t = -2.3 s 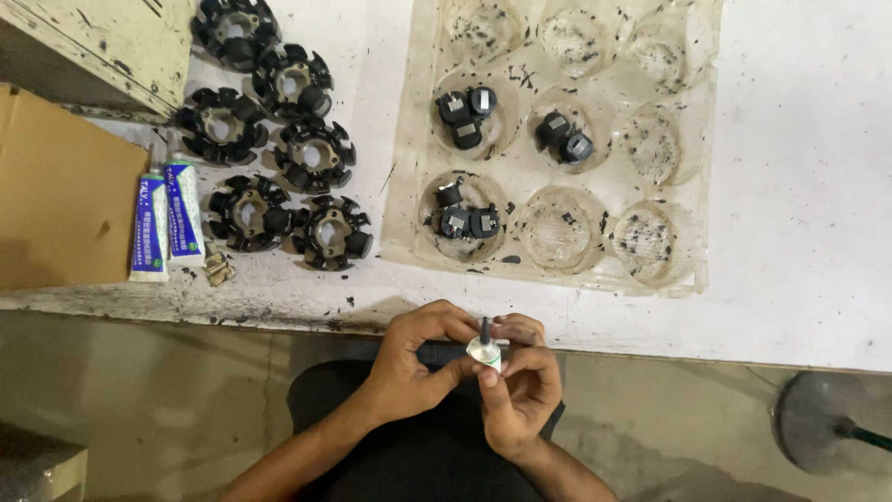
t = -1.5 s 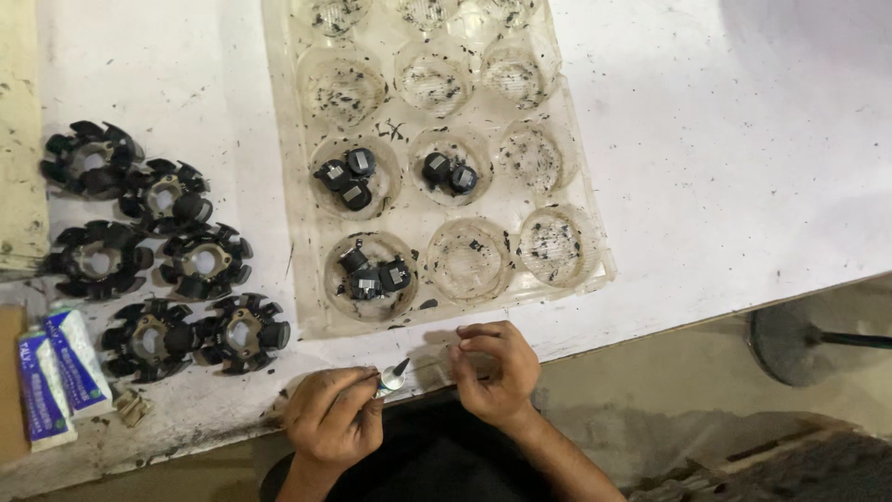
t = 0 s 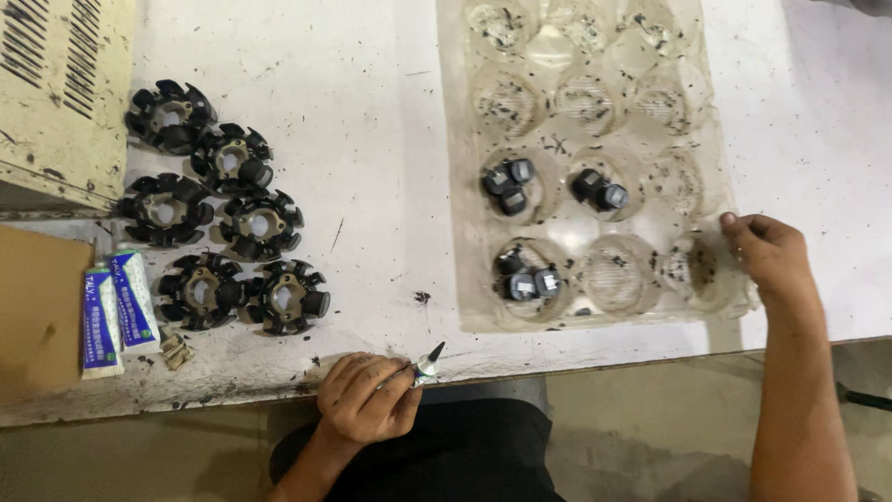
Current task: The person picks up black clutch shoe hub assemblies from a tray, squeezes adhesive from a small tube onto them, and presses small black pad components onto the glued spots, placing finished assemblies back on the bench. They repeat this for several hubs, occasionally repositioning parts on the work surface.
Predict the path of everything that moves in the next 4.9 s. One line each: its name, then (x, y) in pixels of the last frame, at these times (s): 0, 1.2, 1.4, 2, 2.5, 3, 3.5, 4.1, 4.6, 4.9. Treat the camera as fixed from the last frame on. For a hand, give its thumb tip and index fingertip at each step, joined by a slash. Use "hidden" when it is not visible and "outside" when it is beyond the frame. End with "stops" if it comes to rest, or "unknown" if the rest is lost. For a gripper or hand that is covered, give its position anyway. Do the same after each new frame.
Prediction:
stained clear plastic tray of black pads: (592, 132) (698, 133) stops
right hand: (724, 218)/(723, 235) (868, 210)/(886, 224) (793, 212)/(810, 225) (393, 241)/(407, 235) (413, 231)/(421, 229) (422, 227)/(430, 226) (429, 221)/(439, 222) stops

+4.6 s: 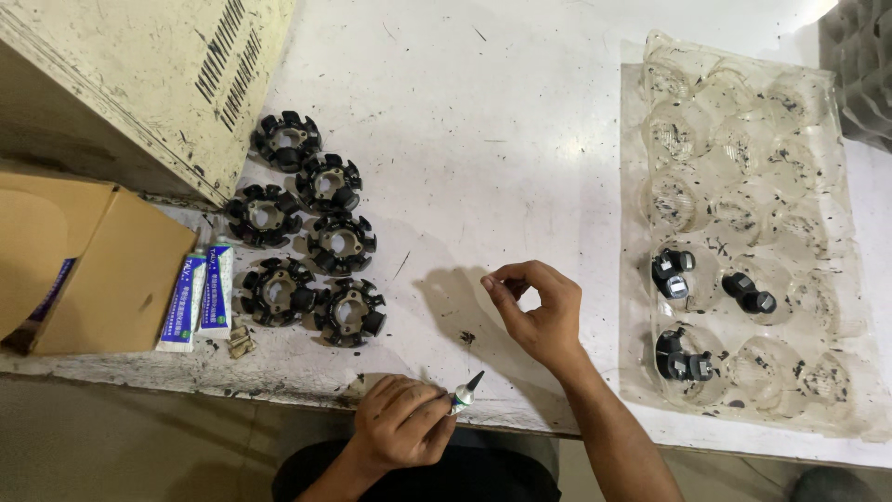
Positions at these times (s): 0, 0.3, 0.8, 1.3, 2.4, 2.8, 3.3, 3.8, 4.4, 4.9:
right hand: (490, 278)/(498, 278) (491, 279)/(498, 277) (494, 274)/(501, 273) (485, 279)/(494, 280) (469, 293)/(480, 291) (467, 295)/(478, 291) (465, 299)/(476, 296) stops

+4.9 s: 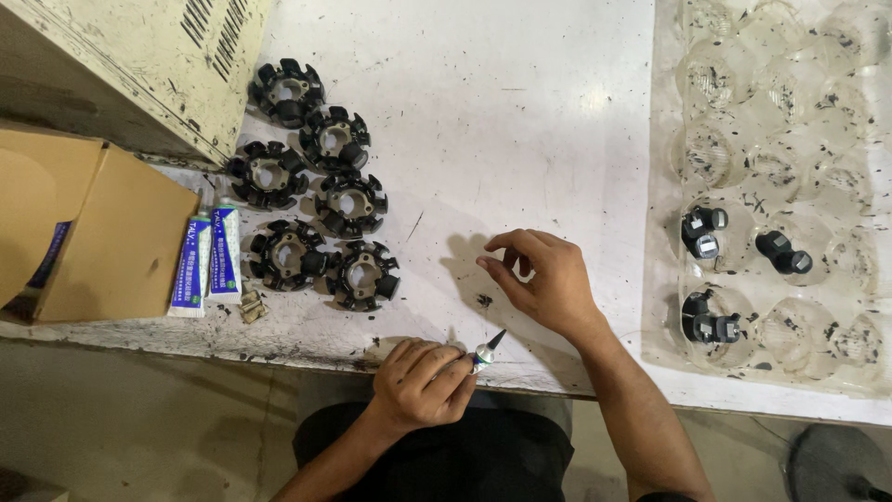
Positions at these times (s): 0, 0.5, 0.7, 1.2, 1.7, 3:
right hand: (482, 262)/(493, 251) (479, 264)/(492, 253) (479, 265)/(491, 254) (473, 279)/(484, 254) (494, 242)/(526, 201) (413, 314)/(422, 258)

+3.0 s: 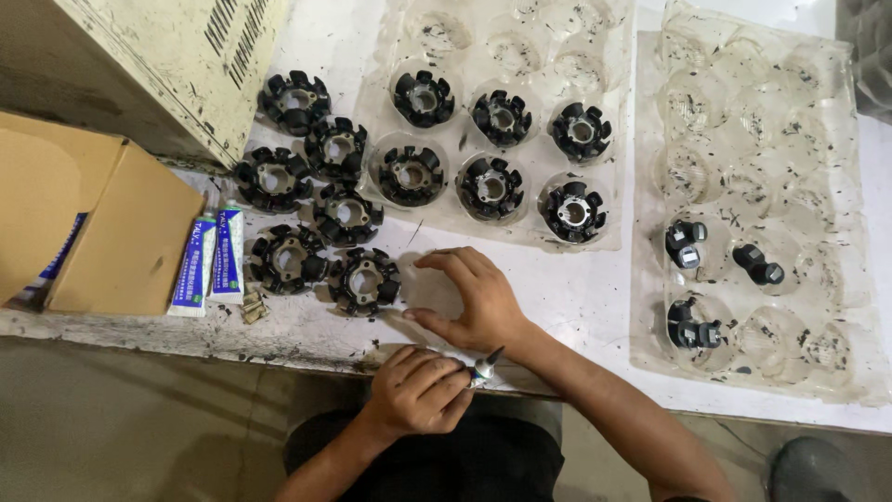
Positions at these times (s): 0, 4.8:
small adhesive tube with dark nozzle: (481, 371) (297, 329)
left hand: (468, 381)/(463, 375) (302, 331)/(287, 336)

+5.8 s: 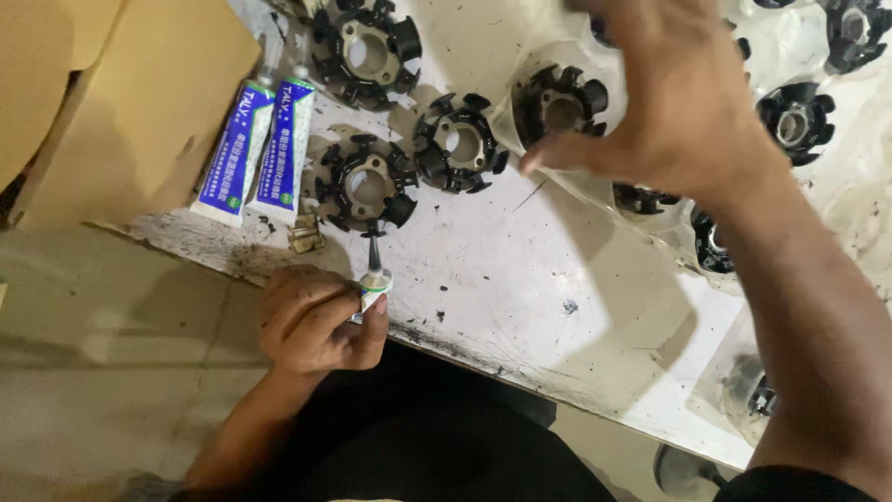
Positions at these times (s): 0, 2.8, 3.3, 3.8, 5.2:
small adhesive tube with dark nozzle: (374, 286) (357, 292) (358, 287) (356, 316) (355, 292)
left hand: (377, 291)/(359, 299) (365, 294)/(348, 298) (364, 290)/(349, 295) (359, 320)/(341, 323) (360, 296)/(343, 302)

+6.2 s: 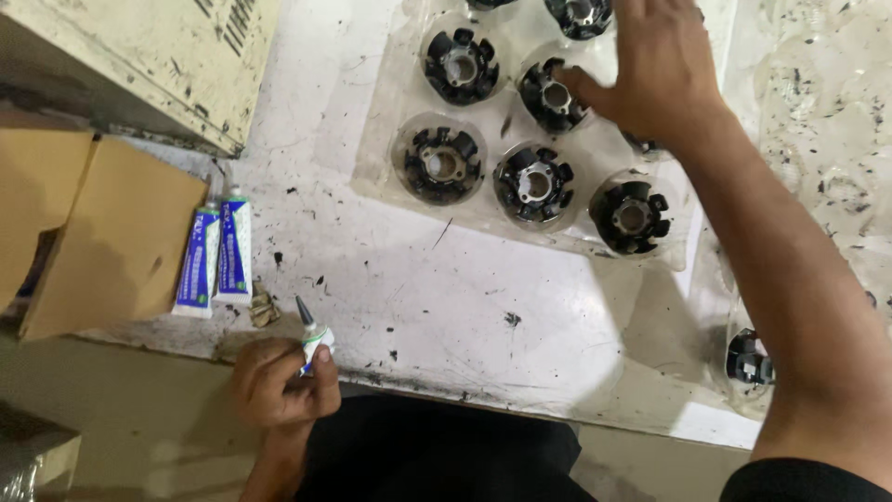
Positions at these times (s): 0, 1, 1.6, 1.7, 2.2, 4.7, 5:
small adhesive tube with dark nozzle: (316, 342) (319, 335) (526, 395) (547, 382) (520, 387) stops
black hub assembly: (440, 163) (440, 163) (440, 163) (440, 163) (442, 169) (450, 183) (450, 183)
left hand: (319, 346)/(304, 354) (318, 342)/(308, 350) (474, 405)/(454, 366) (462, 333)/(456, 312) (422, 151)/(445, 168) unknown
right hand: (563, 75)/outside (468, 403)/(477, 393) (507, 397)/(510, 376) (528, 384)/(533, 372) (504, 385)/(518, 384) (519, 393)/(539, 410) (521, 395)/(541, 411)

